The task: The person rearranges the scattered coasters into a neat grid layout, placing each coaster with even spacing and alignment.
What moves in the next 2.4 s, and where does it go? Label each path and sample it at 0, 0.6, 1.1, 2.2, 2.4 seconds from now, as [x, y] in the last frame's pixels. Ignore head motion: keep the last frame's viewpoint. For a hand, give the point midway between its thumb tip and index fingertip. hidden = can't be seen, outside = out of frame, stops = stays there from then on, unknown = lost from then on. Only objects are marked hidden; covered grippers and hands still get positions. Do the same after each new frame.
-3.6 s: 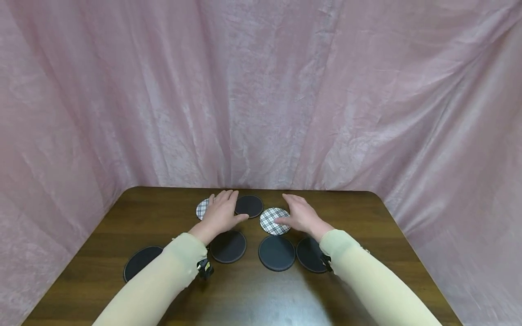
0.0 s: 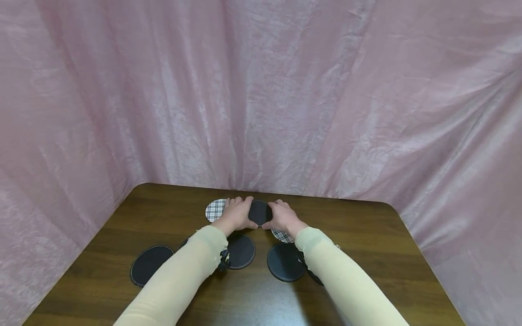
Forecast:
left hand: [253, 211] [253, 211] [243, 209] [242, 199] unknown

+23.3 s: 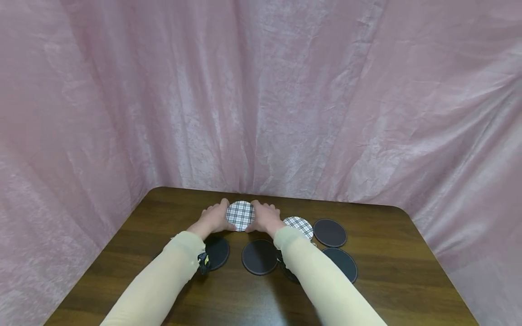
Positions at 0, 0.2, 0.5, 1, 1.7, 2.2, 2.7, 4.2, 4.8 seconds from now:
white plaid round coaster: [241, 216] [245, 216] [253, 218] [257, 222] [258, 225] [259, 226] [261, 227] stops
left hand: [231, 217] [235, 217] [243, 220] [247, 224] [247, 226] [248, 226] [251, 226] [222, 229] [209, 244]
right hand: [247, 216] [251, 215] [258, 217] [263, 222] [265, 223] [269, 218] [273, 216] [239, 229] [224, 248]

